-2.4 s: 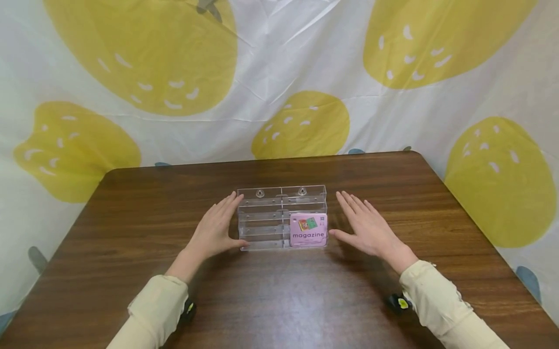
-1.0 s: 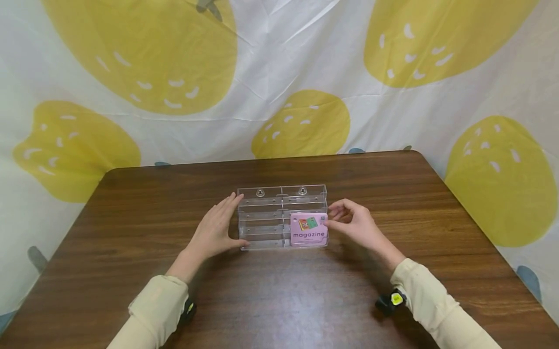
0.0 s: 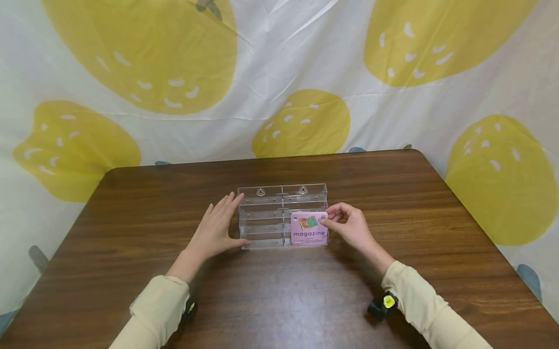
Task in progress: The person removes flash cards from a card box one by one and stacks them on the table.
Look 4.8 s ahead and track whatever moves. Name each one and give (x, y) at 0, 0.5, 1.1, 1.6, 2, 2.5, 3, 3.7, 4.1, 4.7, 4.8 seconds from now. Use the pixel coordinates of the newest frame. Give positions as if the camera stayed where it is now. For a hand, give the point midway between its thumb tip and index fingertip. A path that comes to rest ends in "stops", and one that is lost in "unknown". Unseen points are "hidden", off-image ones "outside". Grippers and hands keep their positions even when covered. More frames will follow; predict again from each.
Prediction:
pink "magazine" flash card: (309, 229) (309, 228) (309, 229) (310, 227) (311, 224) (312, 221) (314, 217) (319, 229) (324, 235) (330, 248) (331, 250)
right hand: (325, 215) (324, 215) (324, 215) (324, 213) (326, 211) (328, 207) (332, 204) (336, 214) (339, 219) (343, 229) (343, 231)

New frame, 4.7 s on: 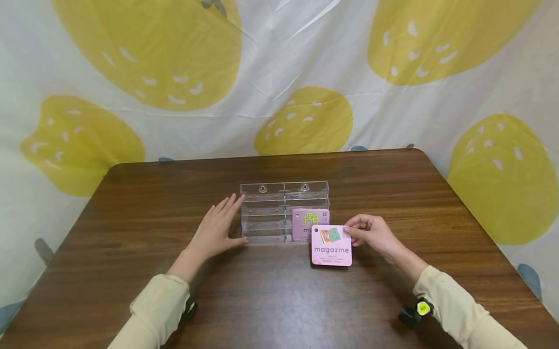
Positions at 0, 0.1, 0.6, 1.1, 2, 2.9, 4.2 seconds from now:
pink "magazine" flash card: (331, 245) (332, 247) (337, 255) (340, 259) stops
right hand: (344, 227) (344, 229) (347, 236) (350, 240) (350, 242) (348, 230) (336, 214)

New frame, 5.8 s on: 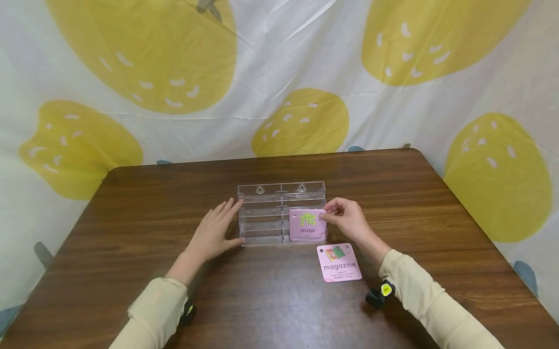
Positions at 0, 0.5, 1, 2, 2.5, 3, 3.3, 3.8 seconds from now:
pink "map" flash card: (307, 225) (308, 225) (308, 225) (308, 223) (309, 219) (310, 213) (311, 210) (316, 214)
right hand: (322, 211) (323, 210) (322, 211) (323, 208) (324, 203) (326, 196) (329, 195) (335, 199)

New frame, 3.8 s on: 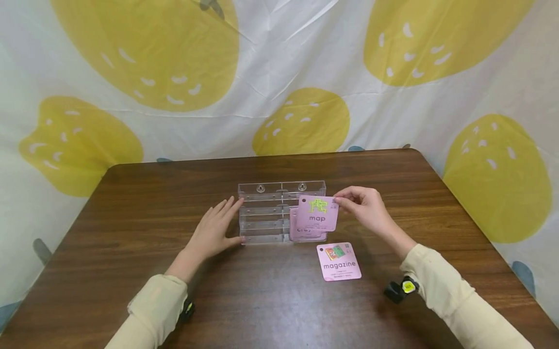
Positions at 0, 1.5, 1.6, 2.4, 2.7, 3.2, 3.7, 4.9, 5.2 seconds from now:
pink "map" flash card: (317, 213) (338, 259) (338, 261) stops
right hand: (336, 198) (348, 237) (348, 238) (348, 241) (348, 241) (349, 242) (354, 235) (338, 221) (335, 217)

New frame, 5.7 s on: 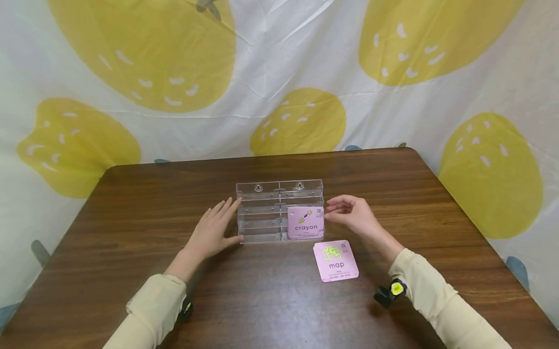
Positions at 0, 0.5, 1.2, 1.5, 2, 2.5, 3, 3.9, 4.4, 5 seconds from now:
pink "crayon" flash card: (306, 222) (306, 222) (306, 223) (306, 223) (306, 221) (307, 217) (309, 211) (323, 226) (329, 239) (333, 252)
right hand: (327, 208) (320, 208) (318, 209) (318, 209) (319, 207) (321, 204) (324, 199) (337, 208) (340, 219) (342, 231)

